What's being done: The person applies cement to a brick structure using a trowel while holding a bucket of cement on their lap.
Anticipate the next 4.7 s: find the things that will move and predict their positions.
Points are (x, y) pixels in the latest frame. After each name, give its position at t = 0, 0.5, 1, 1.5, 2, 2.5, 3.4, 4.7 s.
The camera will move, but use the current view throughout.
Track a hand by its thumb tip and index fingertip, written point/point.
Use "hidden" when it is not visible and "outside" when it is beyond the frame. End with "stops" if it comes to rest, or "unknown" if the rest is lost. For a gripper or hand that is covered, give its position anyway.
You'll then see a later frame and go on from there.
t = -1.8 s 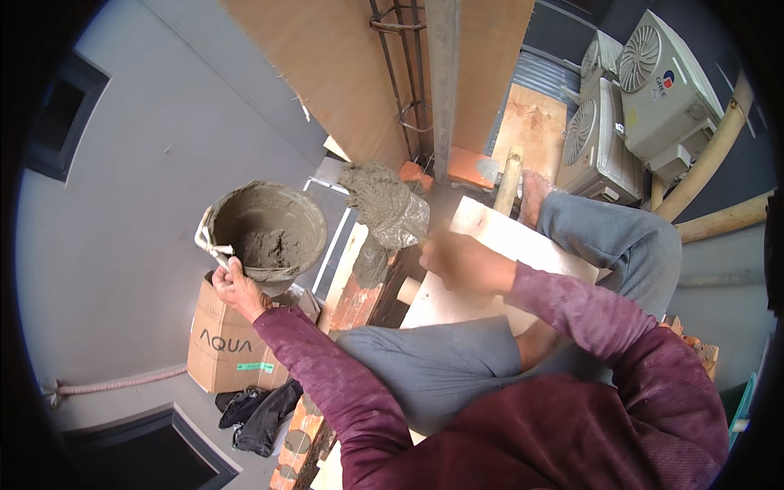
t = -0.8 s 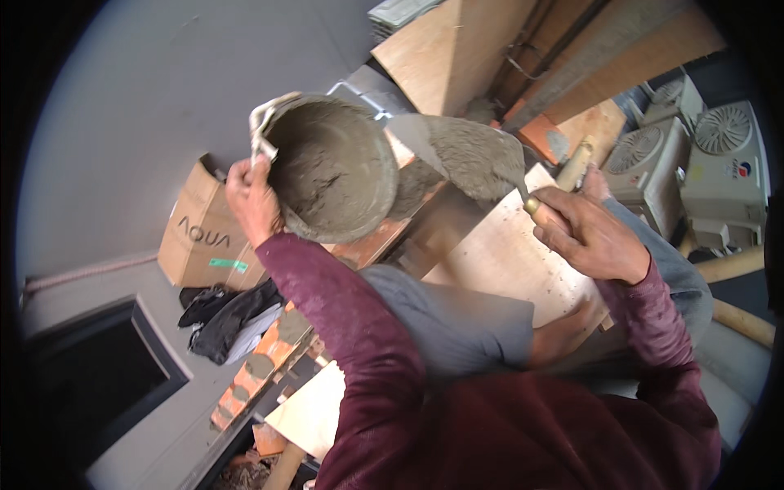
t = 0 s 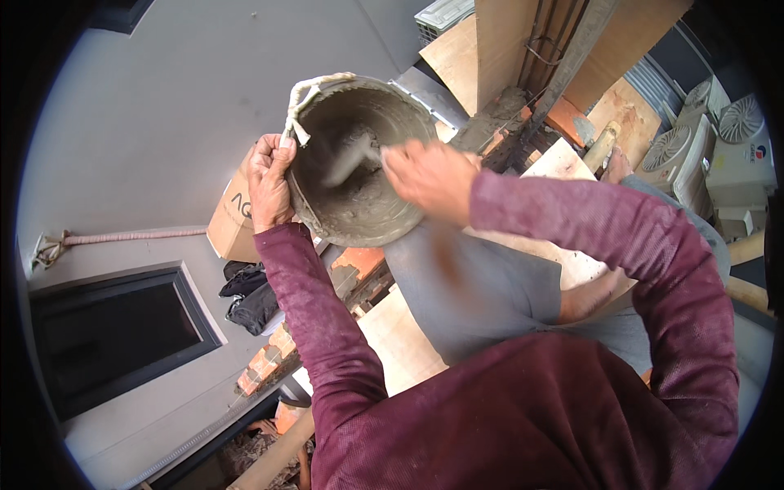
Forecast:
small cement bucket with wrapped handle: (361, 159) (371, 184) (387, 195) (381, 196) (366, 134) (379, 105) (370, 135) (359, 213)
metal trowel with wooden handle: (359, 156) (390, 211) (412, 176) (391, 232) (433, 176) (497, 126) (415, 111) (351, 178)
left hand: (291, 139)/(291, 142) (300, 158)/(301, 166) (339, 187)/(329, 195) (318, 198)/(313, 203) (308, 138)/(308, 141) (335, 106)/(336, 113) (304, 119)/(306, 128) (286, 210)/(289, 210)
right hand: (430, 177)/(413, 155) (460, 220)/(436, 195) (461, 201)/(462, 189) (421, 253)/(435, 257) (458, 227)/(463, 238) (520, 155)/(503, 162) (493, 160)/(472, 125) (427, 203)/(421, 188)

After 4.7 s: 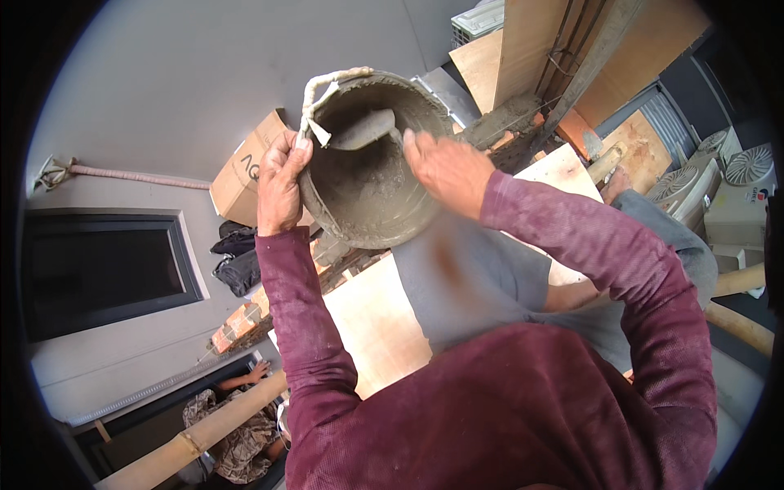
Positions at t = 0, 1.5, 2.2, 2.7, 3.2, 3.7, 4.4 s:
small cement bucket with wrapped handle: (374, 159) (390, 168) (386, 86) (439, 76) (460, 88) (451, 90) (453, 90)
metal trowel with wooden handle: (372, 130) (402, 196) (500, 146) (479, 134) (482, 125) (529, 159) (482, 154)
left hand: (309, 142)/(310, 145) (319, 167)/(313, 174) (340, 76)/(340, 83) (419, 66)/(411, 70) (443, 75)/(434, 79) stops
right hand: (437, 164)/(434, 151) (434, 224)/(444, 230) (518, 197)/(518, 205) (486, 164)/(479, 171) (505, 142)/(484, 141) (556, 187)/(546, 204) (504, 165)/(497, 180)

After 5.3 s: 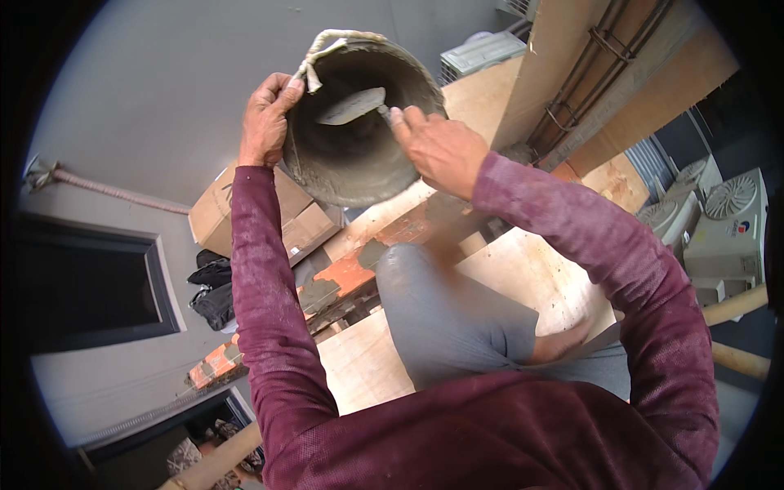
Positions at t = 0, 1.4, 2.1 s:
small cement bucket with wrapped handle: (360, 122) (376, 201) (335, 178)
metal trowel with wooden handle: (360, 107) (382, 224) (489, 169)
left hand: (299, 82)/(300, 92) (340, 177)/(323, 169) (283, 177)/(283, 184)
right hand: (427, 146)/(418, 124) (440, 229)/(424, 232) (528, 179)/(522, 173)

